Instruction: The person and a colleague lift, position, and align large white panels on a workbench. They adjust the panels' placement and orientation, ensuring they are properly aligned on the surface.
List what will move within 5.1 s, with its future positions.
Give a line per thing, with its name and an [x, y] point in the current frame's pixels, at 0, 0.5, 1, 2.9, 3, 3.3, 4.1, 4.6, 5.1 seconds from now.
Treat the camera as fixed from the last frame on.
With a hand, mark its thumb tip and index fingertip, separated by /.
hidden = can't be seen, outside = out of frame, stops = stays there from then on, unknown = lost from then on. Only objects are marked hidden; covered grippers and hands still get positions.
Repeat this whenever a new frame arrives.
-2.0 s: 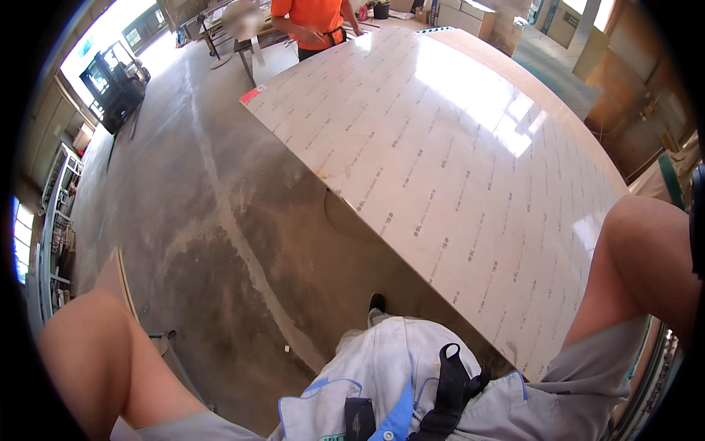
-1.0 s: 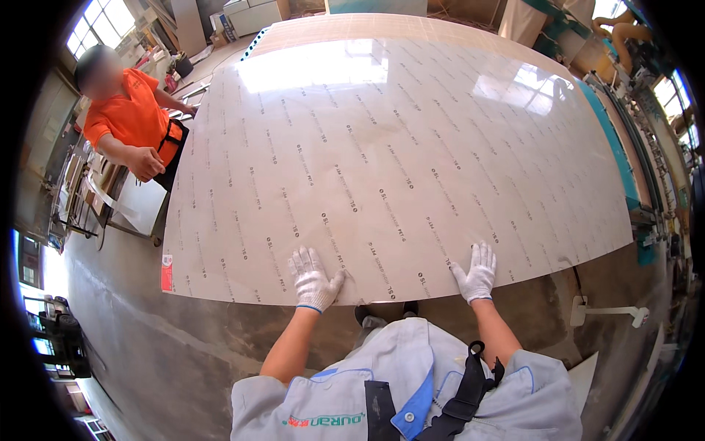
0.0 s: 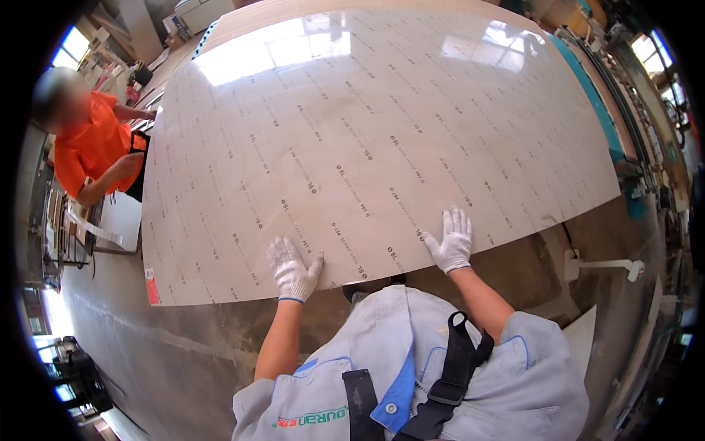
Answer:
large white film-covered panel: [363, 132] [360, 142] [345, 144] [342, 169] [338, 150] [303, 51] [298, 42] [291, 63] [291, 63]
left hand: [318, 258]/[283, 238] [322, 259]/[288, 239] [247, 226]/[228, 221] [283, 286]/[262, 284] [288, 282]/[267, 281] [311, 279]/[292, 275] [332, 306]/[315, 304] [327, 337]/[312, 334] [273, 392]/[260, 389]
right hand: [427, 235]/[448, 211] [428, 235]/[449, 211] [431, 232]/[451, 209] [512, 163]/[550, 161] [531, 136]/[577, 133] outside outside [333, 213]/[332, 184] [303, 324]/[303, 304]

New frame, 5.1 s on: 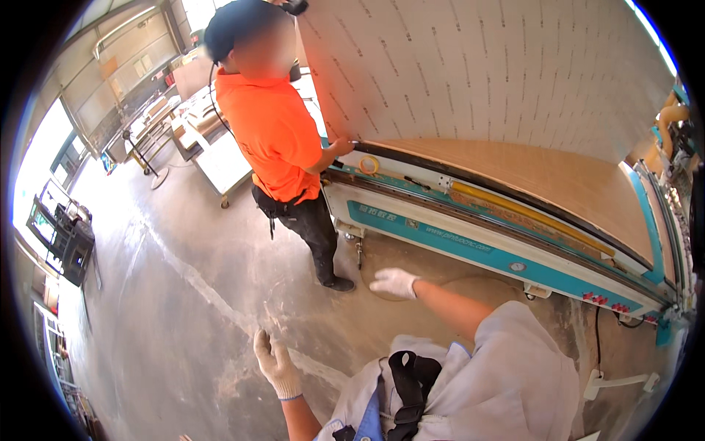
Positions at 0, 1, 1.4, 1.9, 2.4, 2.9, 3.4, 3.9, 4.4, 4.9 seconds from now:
left hand: [277, 343]/[262, 330] [202, 250]/[202, 243] [187, 200]/[189, 194] [217, 159]/[221, 158] [255, 110]/[262, 110] [308, 89]/[313, 90] [324, 87]/[324, 90] [385, 68]/[386, 70] [426, 79]/[425, 79] [516, 96]/[515, 102]
right hand: [371, 289]/[377, 275] [279, 276]/[294, 272] [237, 248]/[252, 249] [231, 182]/[245, 183] [256, 144]/[268, 148] [313, 101]/[323, 108] [349, 76]/[357, 82] [390, 63]/[393, 69] [446, 70]/[446, 76] [503, 89]/[502, 92]

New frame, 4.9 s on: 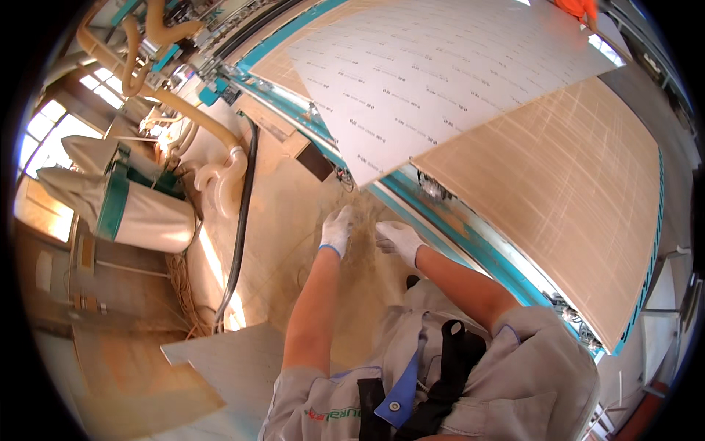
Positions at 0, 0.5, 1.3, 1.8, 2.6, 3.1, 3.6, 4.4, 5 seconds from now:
large white film-covered panel: [435, 72] [420, 50] [506, 74] [551, 101] [652, 199] [674, 182] [640, 119] [625, 83] [597, 106]
left hand: [344, 208]/[346, 213] [367, 158]/[372, 160] [440, 221]/[446, 224] [423, 217]/[429, 218] [583, 284]/[582, 279] [616, 266]/[611, 261] [636, 221]/[633, 221] [648, 203]/[640, 181] [580, 256]/[563, 270]
right hand: [378, 225]/[378, 230] [374, 173]/[375, 174] [462, 240]/[457, 243] [527, 295]/[519, 298] [644, 286]/[637, 289] [660, 245]/[654, 248] [655, 189]/[651, 193] [652, 168]/[652, 155] [632, 135]/[630, 124]

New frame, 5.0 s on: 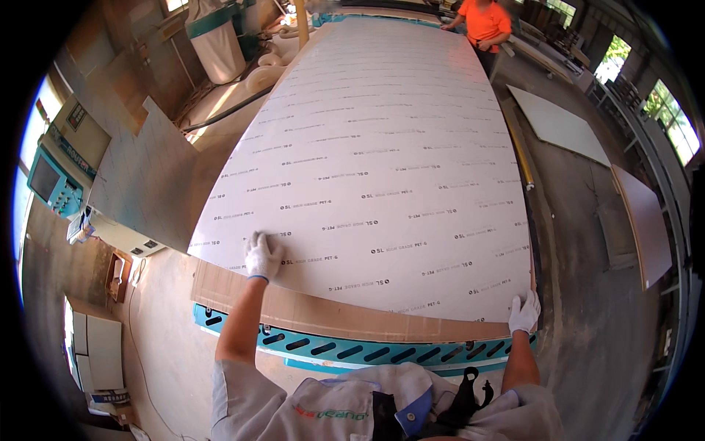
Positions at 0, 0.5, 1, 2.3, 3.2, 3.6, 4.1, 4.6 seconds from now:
large white film-covered panel: [380, 143] [364, 144] [361, 146] [354, 175] [366, 178] [402, 170] [421, 155] [432, 154]
left hand: [284, 247]/[266, 234] [219, 217]/[202, 223] [219, 227]/[203, 232] [307, 266]/[285, 247] [356, 285]/[332, 259] [384, 303]/[364, 274] stops
right hand: [518, 300]/[531, 292] [526, 303]/[537, 301] [531, 293]/[542, 293] [509, 282]/[533, 282] [468, 302]/[495, 290] [484, 300]/[512, 285] [510, 281]/[536, 278] [510, 282]/[535, 278]

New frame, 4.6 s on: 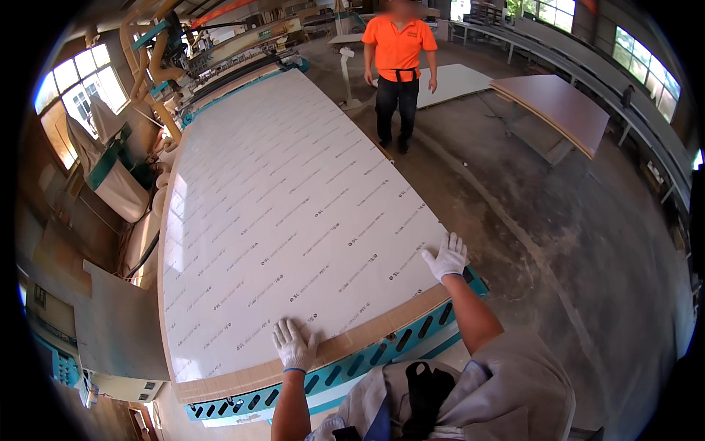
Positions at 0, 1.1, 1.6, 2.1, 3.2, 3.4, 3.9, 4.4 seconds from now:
large white film-covered panel: [281, 198] [282, 202] [286, 212] [275, 208] [257, 227] [260, 225] [260, 220] [269, 224]
right hand: [424, 253]/[449, 233] [427, 250]/[447, 233] [427, 251]/[449, 233] [430, 251]/[450, 232] [401, 224]/[418, 196] [381, 245]/[398, 217] [395, 274]/[405, 248] [456, 308]/[465, 289]

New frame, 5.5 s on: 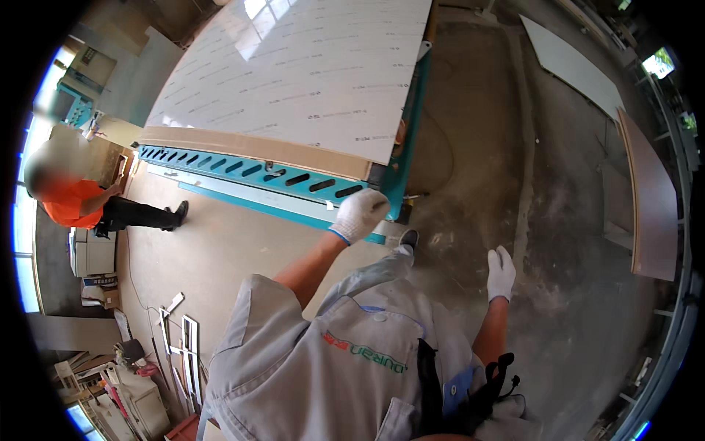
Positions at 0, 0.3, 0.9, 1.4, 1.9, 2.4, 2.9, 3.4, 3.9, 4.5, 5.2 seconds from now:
large white film-covered panel: [308, 50] [323, 64] [355, 51] [368, 48] [369, 43] outside stops
left hand: [388, 209]/[386, 207] [375, 164]/[370, 161] [399, 162]/[383, 141] [387, 174]/[363, 155] [391, 165]/[363, 154] [468, 169]/[457, 162] [428, 298]/[422, 302] [456, 287]/[453, 290] [450, 229]/[446, 235] [463, 238]/[461, 244] [467, 240]/[466, 249]
right hand: [491, 254]/[498, 249] [516, 228]/[520, 226] [510, 170]/[511, 167] [513, 176]/[512, 175] [518, 193]/[517, 194] [510, 214]/[509, 216] [506, 198]/[506, 196] [470, 183]/[466, 177] [480, 148]/[479, 142] [475, 152]/[477, 150] [460, 142]/[461, 139]

